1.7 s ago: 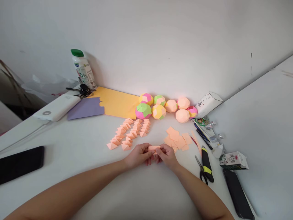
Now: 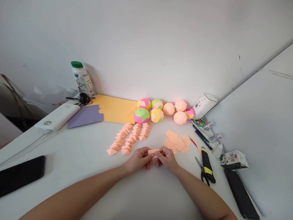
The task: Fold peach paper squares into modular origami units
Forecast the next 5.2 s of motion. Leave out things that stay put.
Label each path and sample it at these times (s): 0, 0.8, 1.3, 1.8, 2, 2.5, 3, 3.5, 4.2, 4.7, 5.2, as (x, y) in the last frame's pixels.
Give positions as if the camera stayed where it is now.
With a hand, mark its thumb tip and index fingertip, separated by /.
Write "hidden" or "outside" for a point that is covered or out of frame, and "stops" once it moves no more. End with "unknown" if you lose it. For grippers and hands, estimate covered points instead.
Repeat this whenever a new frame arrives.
left hand: (155, 154)/(153, 157) (155, 157)/(154, 160) (156, 156)/(155, 159) (155, 155)/(154, 158) (155, 155)/(153, 158) (156, 155)/(152, 159) (156, 154)/(152, 158) (157, 155)/(152, 160) (156, 153)/(149, 157) (155, 153)/(146, 156) (155, 153)/(147, 156)
right hand: (156, 151)/(159, 157) (155, 161)/(154, 160) (158, 159)/(156, 159) (159, 158)/(158, 157) (158, 158)/(159, 157) (157, 158)/(157, 157) (157, 157)/(157, 156) stops

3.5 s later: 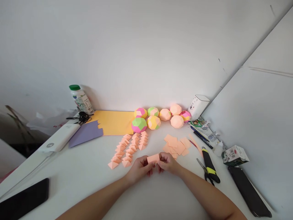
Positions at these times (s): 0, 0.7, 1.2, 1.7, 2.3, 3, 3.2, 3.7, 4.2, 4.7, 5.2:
left hand: (156, 161)/(152, 167) (155, 159)/(150, 165) (154, 160)/(146, 164) (154, 159)/(147, 164) (152, 157)/(151, 163) (154, 160)/(151, 165) stops

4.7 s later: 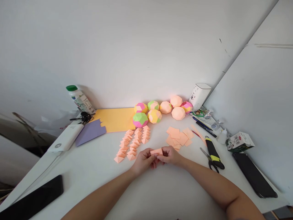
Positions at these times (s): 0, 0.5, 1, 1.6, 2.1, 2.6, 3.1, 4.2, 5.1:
left hand: (158, 153)/(156, 157) (158, 152)/(156, 156) (157, 151)/(157, 153) (158, 153)/(157, 157) (157, 152)/(157, 155) (157, 151)/(156, 154) (155, 149)/(156, 154) (156, 151)/(156, 151) (155, 148)/(156, 153)
right hand: (158, 157)/(159, 158) (159, 157)/(159, 158) (162, 153)/(163, 154) (160, 149)/(162, 154) (158, 156)/(160, 157) (159, 154)/(162, 158) (159, 152)/(161, 152) (158, 153)/(160, 152) (159, 156)/(161, 149)

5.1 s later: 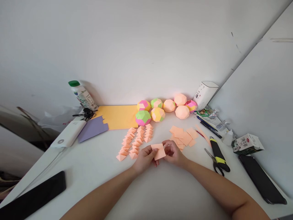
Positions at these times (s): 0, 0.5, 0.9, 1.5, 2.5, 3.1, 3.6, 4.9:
left hand: (158, 148)/(159, 153) (159, 149)/(160, 155) (162, 153)/(158, 157) (162, 153)/(156, 158) (161, 151)/(161, 154) (162, 154)/(160, 158) (162, 154)/(160, 158) (160, 158)/(160, 159)
right hand: (163, 156)/(164, 149) (161, 155)/(161, 157) (162, 153)/(163, 155) (162, 152)/(164, 155) (163, 151)/(162, 154) (163, 153)/(164, 156) stops

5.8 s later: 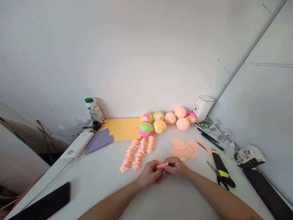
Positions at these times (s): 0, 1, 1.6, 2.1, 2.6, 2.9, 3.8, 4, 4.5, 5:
peach paper square: (163, 166) (161, 157) (163, 162) (164, 168) (164, 169) (164, 167) stops
left hand: (164, 169)/(161, 170) (159, 159)/(155, 160) (162, 164)/(164, 165) (162, 165)/(158, 164) (161, 169)/(165, 161) (162, 166)/(166, 163) (165, 168)/(167, 174) (164, 168)/(168, 169) stops
right hand: (164, 168)/(166, 171) (168, 162)/(168, 162) (165, 162)/(165, 164) (164, 166)/(168, 169) (164, 168)/(168, 170) (164, 166)/(167, 167) (164, 165)/(165, 165) stops

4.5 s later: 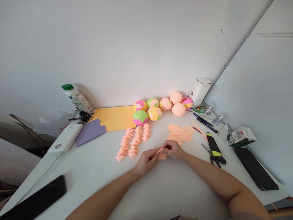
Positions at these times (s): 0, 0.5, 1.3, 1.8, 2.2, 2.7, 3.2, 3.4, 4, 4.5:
left hand: (160, 152)/(166, 151) (160, 153)/(165, 152) (160, 154)/(164, 154) (160, 153)/(164, 156) (160, 151)/(161, 153) (159, 150)/(160, 148) (159, 149)/(158, 151) stops
right hand: (160, 152)/(164, 150) (161, 151)/(163, 149) (161, 151)/(163, 150) (161, 151)/(163, 151) (164, 143)/(164, 149) (162, 147)/(162, 148) (161, 150)/(158, 150) (160, 150)/(158, 151) stops

